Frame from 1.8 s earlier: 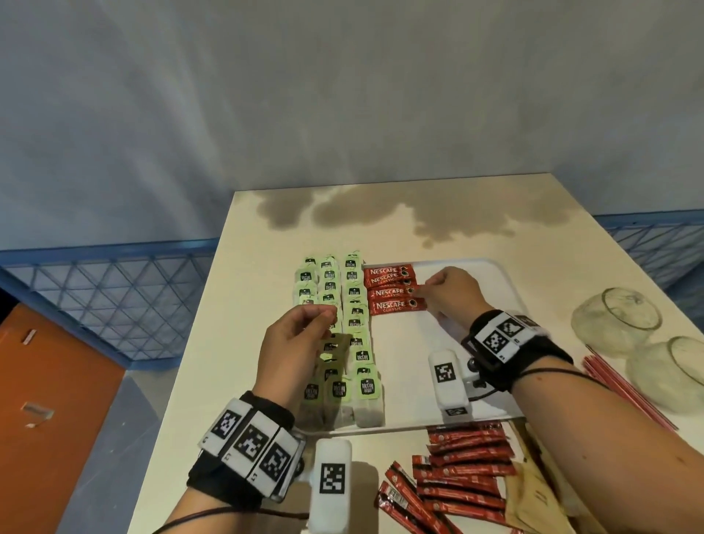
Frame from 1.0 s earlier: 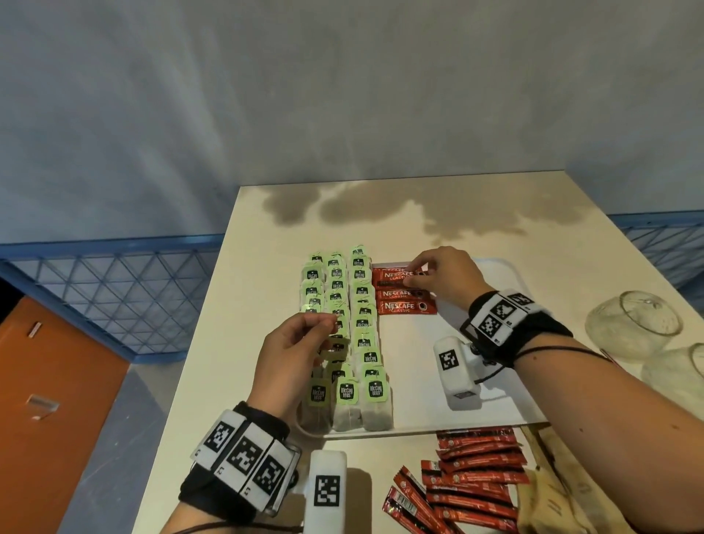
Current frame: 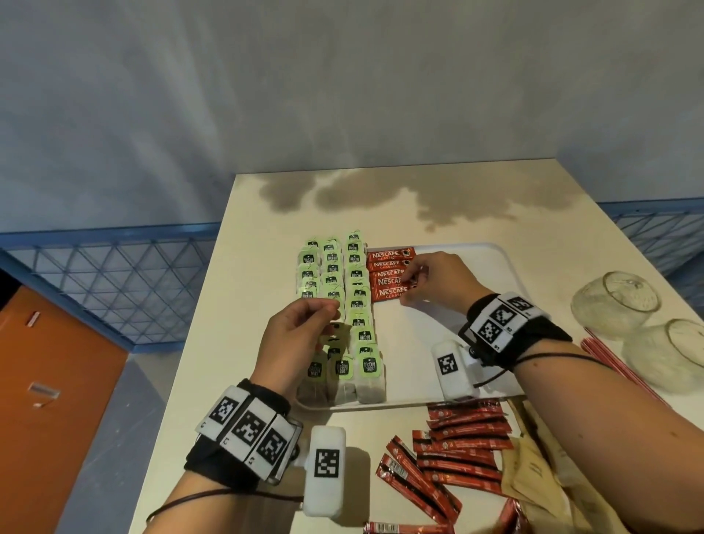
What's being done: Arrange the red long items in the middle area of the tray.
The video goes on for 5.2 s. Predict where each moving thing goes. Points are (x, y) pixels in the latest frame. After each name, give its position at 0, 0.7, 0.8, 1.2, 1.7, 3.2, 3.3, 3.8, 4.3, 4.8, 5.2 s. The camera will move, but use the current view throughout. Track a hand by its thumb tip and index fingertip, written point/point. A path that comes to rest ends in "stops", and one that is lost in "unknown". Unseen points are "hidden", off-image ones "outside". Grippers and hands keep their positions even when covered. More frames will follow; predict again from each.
red Nescafe sachet: hidden hidden hidden hidden (392, 403) (427, 321) (421, 314) (399, 298) stops
red Nescafe sachet: hidden hidden hidden hidden (376, 403) (334, 349) (332, 349) (332, 351) (369, 344) (384, 379) (397, 377)
red Nescafe sachet: hidden hidden hidden hidden (365, 394) (307, 305) (304, 306) (298, 312) (311, 325) (327, 351) (328, 352)
left hand: (330, 306)/(338, 303) (429, 527)/(435, 467) (436, 514)/(438, 462) (389, 471)/(379, 449) (409, 410)/(397, 409) (330, 311)/(342, 315) (331, 314)/(339, 320) (331, 320)/(329, 327) (359, 335)/(353, 326) (373, 368)/(370, 367) (364, 369)/(367, 375)
right hand: (404, 301)/(406, 284) (463, 495)/(460, 455) (468, 518)/(462, 468) (463, 494)/(454, 473) (411, 426)/(411, 422) (454, 312)/(449, 320) (447, 309)/(446, 314) (422, 299)/(432, 299) (394, 318)/(384, 334) (409, 374)/(399, 363) (417, 379)/(420, 374)

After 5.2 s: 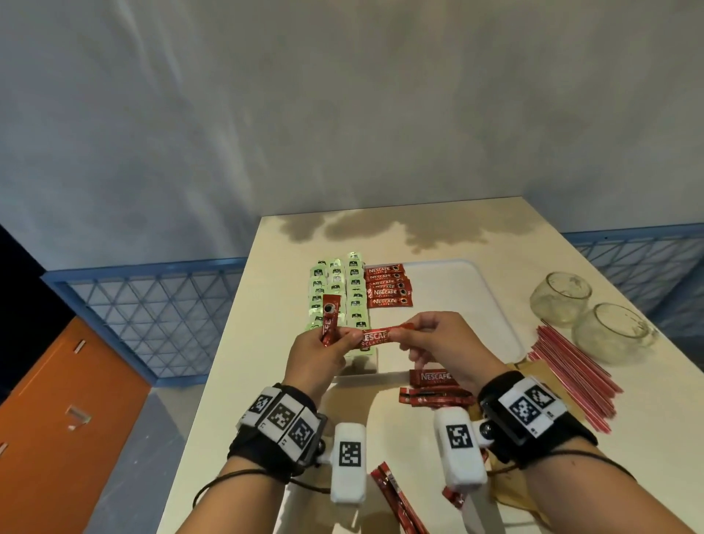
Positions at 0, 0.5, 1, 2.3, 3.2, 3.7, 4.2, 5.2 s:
red Nescafe sachet: (380, 336) (415, 323) (391, 308) stops
red Nescafe sachet: (330, 317) (320, 311) (325, 318) (370, 346) (398, 320) (391, 314) stops
red Nescafe sachet: hidden hidden hidden (336, 340) (325, 332) (325, 329) (364, 329) (412, 326)
left hand: (356, 330)/(358, 333) (338, 313)/(343, 318) (337, 328)/(343, 329) (369, 338)/(370, 343) (319, 320)/(335, 328) (320, 310)/(349, 322) (372, 328)/(371, 334) (355, 325)/(360, 324)
right hand: (393, 334)/(397, 336) (438, 320)/(437, 323) (407, 306)/(418, 301) (384, 342)/(385, 344) (415, 321)/(426, 315) (402, 304)/(419, 310) (376, 319)/(372, 325) (435, 320)/(432, 324)

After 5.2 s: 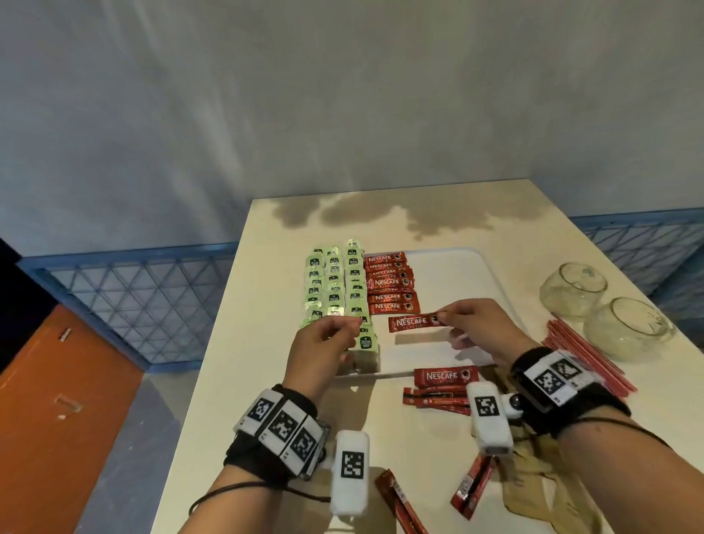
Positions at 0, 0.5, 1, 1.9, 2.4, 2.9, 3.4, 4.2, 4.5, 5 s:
red Nescafe sachet: (416, 322) (395, 317) stops
red Nescafe sachet: (473, 484) (473, 484) (473, 484) (454, 486) (424, 403) (403, 375) (387, 355) (400, 330) stops
red Nescafe sachet: (400, 503) (400, 503) (400, 503) (395, 445) (343, 388) (345, 362) (336, 350) (327, 346) (323, 351) (364, 352)
left hand: (356, 324)/(362, 322) (343, 316)/(348, 315) (373, 364)/(371, 355) (408, 468)/(400, 465) (361, 382)/(366, 400) (380, 373)/(379, 384) (368, 352)/(360, 365) (332, 336)/(345, 336) (327, 351)/(329, 365) (353, 350)/(357, 369)
right hand: (441, 315)/(438, 320) (419, 314)/(431, 305) (416, 336)/(423, 331) (463, 491)/(457, 471) (410, 406)/(414, 400) (389, 387)/(395, 360) (418, 353)/(413, 356) (417, 333)/(430, 323) (416, 326)/(430, 320) (414, 307)/(408, 326)

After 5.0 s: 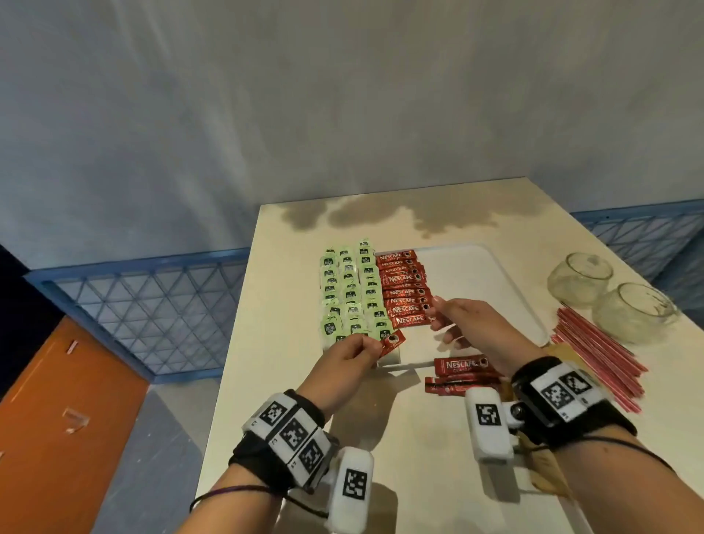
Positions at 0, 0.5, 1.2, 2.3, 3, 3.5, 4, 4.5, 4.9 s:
red Nescafe sachet: (387, 344) (431, 336) (432, 334) (417, 324) stops
red Nescafe sachet: hidden hidden hidden (482, 374) (445, 331) (434, 339) (431, 342) (436, 326) (438, 349)
red Nescafe sachet: hidden hidden hidden hidden (455, 351) (433, 348) (410, 345) (386, 326) (362, 326)
left hand: (378, 340)/(384, 358) (424, 344)/(427, 334) (386, 330)/(395, 328) (470, 385)/(459, 359) (437, 334)/(431, 335) (419, 334)/(417, 346) (434, 342)/(430, 352) (411, 314)/(404, 322) (361, 307)/(376, 310)
right hand: (434, 297)/(428, 317) (462, 325)/(457, 329) (453, 327)/(463, 320) (478, 394)/(467, 365) (452, 340)/(447, 348) (449, 331)/(428, 331) (443, 343)/(436, 342) (461, 317)/(451, 320) (454, 342)/(461, 339)

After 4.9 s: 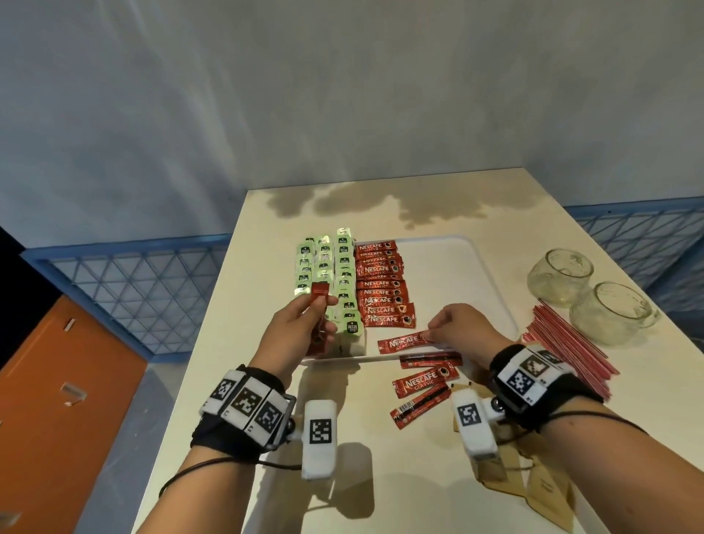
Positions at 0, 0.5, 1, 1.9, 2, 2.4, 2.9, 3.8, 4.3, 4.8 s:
red Nescafe sachet: (404, 342) (389, 321) hidden hidden hidden hidden (389, 323) stops
red Nescafe sachet: (319, 317) (326, 323) (369, 324) (374, 321) (359, 320) (375, 309) (405, 343) (391, 330) stops
red Nescafe sachet: (430, 360) (430, 360) (430, 360) (430, 360) (430, 360) (430, 360) (430, 360) (440, 358) (425, 383) (402, 372)
red Nescafe sachet: (425, 381) (425, 381) (425, 381) (425, 381) (425, 381) (425, 381) (425, 381) (442, 375) (385, 369) (348, 352)
red Nescafe sachet: (420, 405) (420, 405) (420, 405) (420, 405) (420, 405) (420, 405) (420, 405) (440, 395) (378, 373) (338, 359)
left hand: (320, 298)/(337, 301) (325, 309)/(332, 322) (377, 325)/(377, 330) (395, 334)/(387, 327) (390, 324)/(384, 316) (377, 310)/(376, 308) (329, 321)/(328, 320) (439, 391)/(427, 366) (385, 383)/(384, 394) (376, 379)/(362, 358)
right hand: (421, 336)/(429, 333) (406, 317)/(420, 322) (383, 315)/(381, 322) (381, 306)/(383, 303) (383, 316)/(384, 321) (406, 302)/(401, 305) (421, 334)/(429, 334) (446, 362)/(441, 355) (436, 389)/(435, 369) (420, 374)/(420, 377)

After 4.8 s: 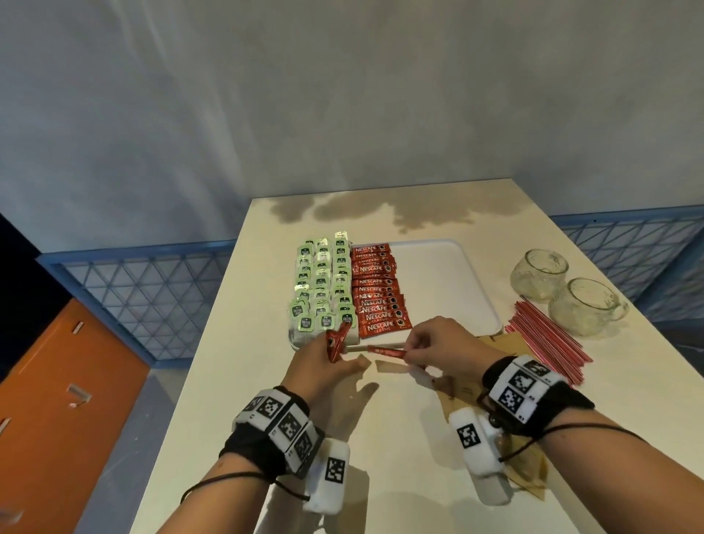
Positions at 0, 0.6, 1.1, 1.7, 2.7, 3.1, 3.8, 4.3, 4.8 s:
red Nescafe sachet: (389, 352) (383, 355) (391, 322) (385, 327) (376, 317) stops
red Nescafe sachet: (341, 338) (354, 338) (333, 313) (322, 310) (342, 323) (368, 322) (367, 329) (372, 311) (387, 335)
red Nescafe sachet: (332, 344) (346, 336) (324, 322) (312, 316) (331, 333) (337, 317) (340, 328) (338, 312) (315, 304)
left hand: (367, 361)/(354, 344) (366, 338)/(363, 344) (347, 319)/(343, 324) (332, 313)/(331, 323) (350, 329)/(359, 332) (350, 310)/(362, 317) (369, 329)/(365, 330) (362, 307)/(355, 308) (319, 307)/(328, 310)
right hand: (407, 358)/(407, 361) (379, 355)/(382, 366) (414, 315)/(410, 321) (398, 328)/(411, 322) (392, 293)/(398, 301) (383, 313)/(372, 311) (368, 337)/(371, 336) (397, 307)/(392, 306) (407, 334)/(409, 332)

